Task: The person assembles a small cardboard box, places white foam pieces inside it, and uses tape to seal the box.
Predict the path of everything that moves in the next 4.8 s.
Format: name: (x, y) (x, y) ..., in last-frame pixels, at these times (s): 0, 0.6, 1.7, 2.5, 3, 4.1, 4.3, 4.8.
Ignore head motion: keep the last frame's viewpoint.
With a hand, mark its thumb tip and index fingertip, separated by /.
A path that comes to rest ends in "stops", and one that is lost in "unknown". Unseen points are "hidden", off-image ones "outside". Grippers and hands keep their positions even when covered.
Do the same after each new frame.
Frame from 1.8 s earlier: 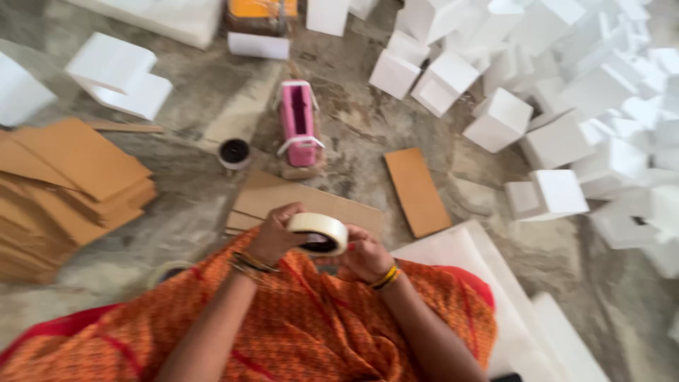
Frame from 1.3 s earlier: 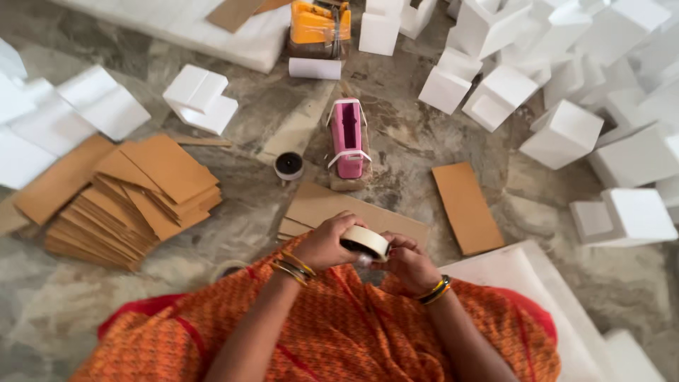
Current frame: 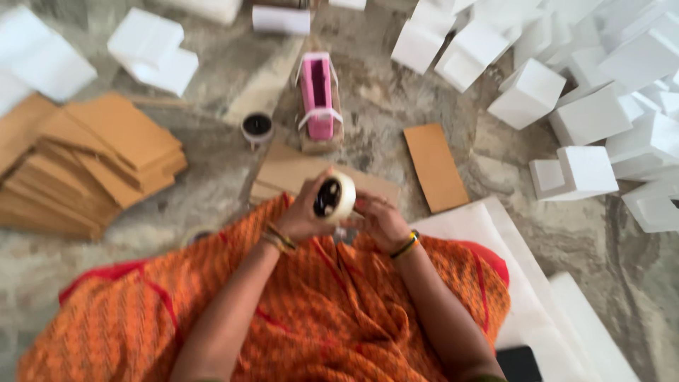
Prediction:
roll of clear tape with black hub: (333, 198) (335, 210) (335, 225) (325, 206) (308, 204) (313, 211) (323, 229) (323, 226)
left hand: (338, 231)/(327, 170) (339, 227)/(334, 204) (335, 207)/(323, 210) (324, 187)/(320, 187) (278, 173)/(287, 196) (272, 180)/(295, 193) (317, 196)/(315, 210) (318, 201)/(314, 210)
right hand: (362, 200)/(349, 186) (358, 216)/(347, 203) (346, 220)/(336, 215) (341, 211)/(329, 206) (337, 216)/(328, 207) (345, 215)/(333, 208) (331, 224)/(327, 217) (333, 221)/(323, 217)

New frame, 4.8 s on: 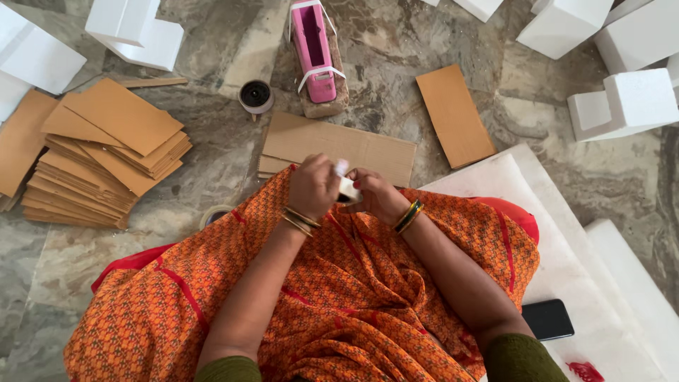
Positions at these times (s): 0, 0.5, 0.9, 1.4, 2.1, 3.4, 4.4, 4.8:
roll of clear tape with black hub: (345, 190) (341, 192) (333, 189) (327, 128) (335, 183) (330, 188) (324, 174) (326, 186)
left hand: (337, 163)/(334, 172) (337, 162)/(332, 174) (318, 153)/(320, 169) (300, 105)/(307, 103) (318, 145)/(321, 165) (310, 150)/(318, 169) (284, 142)/(302, 150) (310, 158)/(319, 167)
right hand: (356, 183)/(345, 179) (354, 189)/(345, 182) (353, 192)/(342, 180) (359, 206)/(344, 180) (360, 185)/(347, 175) (357, 187)/(344, 179) (351, 184)/(340, 167) (349, 200)/(338, 178)

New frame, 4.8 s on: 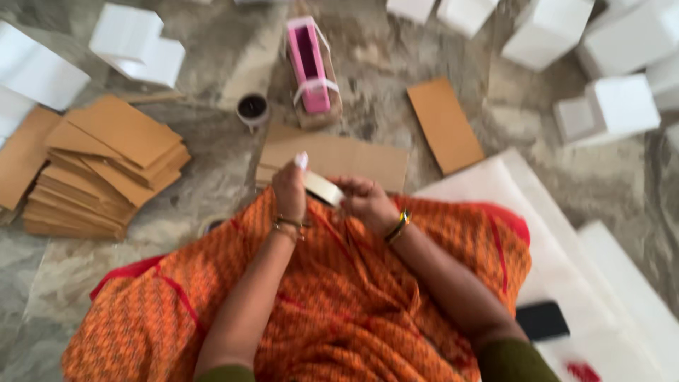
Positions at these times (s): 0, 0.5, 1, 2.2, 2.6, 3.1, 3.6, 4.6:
left hand: (305, 163)/(314, 173) (288, 164)/(299, 177) (281, 167)/(305, 170) (318, 167)/(306, 174) (326, 172)/(306, 172) (309, 165)/(302, 176) (312, 167)/(304, 177) (324, 173)/(308, 179)
right hand: (344, 202)/(332, 182) (345, 209)/(328, 179) (341, 196)/(337, 174) (347, 186)/(347, 184) (350, 188)/(353, 186) (349, 187)/(348, 188) (346, 189)/(347, 189) (348, 198)/(352, 195)

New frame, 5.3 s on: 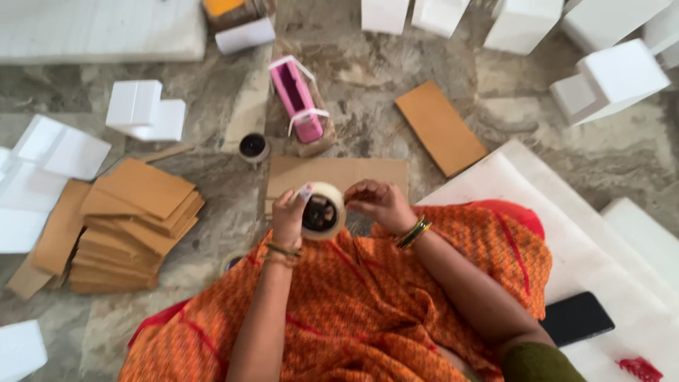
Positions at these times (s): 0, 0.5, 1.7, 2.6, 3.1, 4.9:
roll of clear tape with black hub: (319, 211) (324, 199) (317, 183) outside outside outside
left hand: (306, 186)/(311, 187) (317, 183)/(312, 193) (293, 178)/(304, 171) outside outside outside
right hand: (352, 199)/(351, 194) (354, 199)/(354, 197) (354, 189)/(344, 177) outside outside outside

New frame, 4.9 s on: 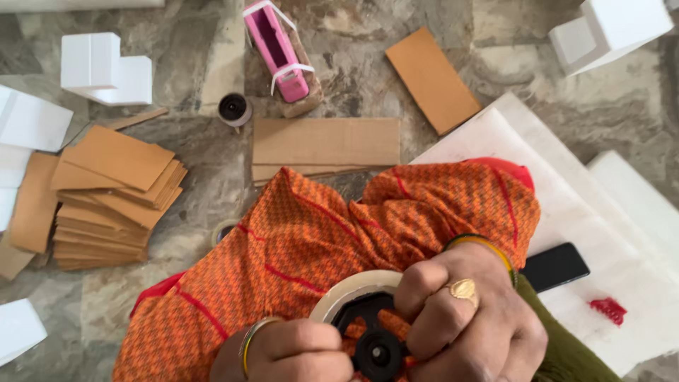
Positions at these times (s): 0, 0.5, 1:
roll of clear tape with black hub: (375, 340) (379, 347) (383, 360)
right hand: (479, 358)/(472, 368) (496, 362)/(522, 359) (459, 341)/(480, 324)

